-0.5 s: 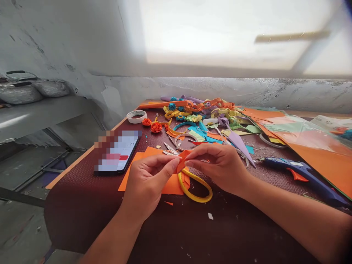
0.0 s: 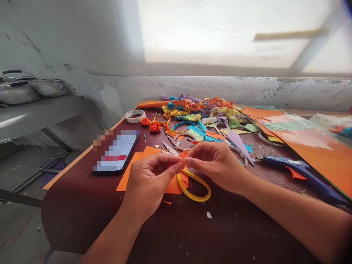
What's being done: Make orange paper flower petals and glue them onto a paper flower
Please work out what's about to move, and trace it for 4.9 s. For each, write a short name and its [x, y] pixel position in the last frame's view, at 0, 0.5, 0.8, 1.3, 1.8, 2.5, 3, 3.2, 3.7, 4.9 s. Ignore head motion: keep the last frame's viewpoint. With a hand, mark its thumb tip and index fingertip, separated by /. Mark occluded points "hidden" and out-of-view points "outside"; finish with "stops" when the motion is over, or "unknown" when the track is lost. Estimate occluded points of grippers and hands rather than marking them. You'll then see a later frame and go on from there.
small folded orange paper piece: [183, 158] [184, 157] [180, 162] [185, 160] [185, 159] [188, 158] [192, 155] [192, 155] [185, 159] [188, 157]
left hand: [187, 164]/[182, 161] [186, 164]/[180, 163] [181, 162]/[175, 156] [184, 168]/[181, 169] [185, 166]/[182, 157] [184, 164]/[182, 166] [189, 163]/[191, 169] [191, 166]/[190, 171] [191, 166]/[186, 167] [184, 162]/[184, 176]
right hand: [182, 168]/[186, 164] [181, 171]/[191, 163] [185, 171]/[181, 164] [185, 168]/[185, 165] [185, 162]/[190, 149] [182, 166]/[182, 163] [186, 160]/[186, 163] [186, 159]/[187, 165] [189, 152]/[186, 163] [193, 146]/[193, 162]

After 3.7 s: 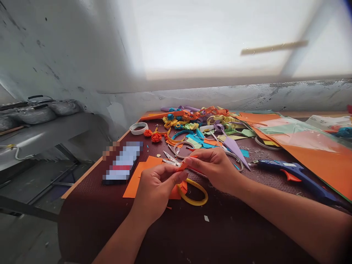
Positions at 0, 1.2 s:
left hand: [188, 172]/[184, 173] [182, 169]/[183, 182]
right hand: [184, 160]/[183, 170] [189, 154]/[190, 169]

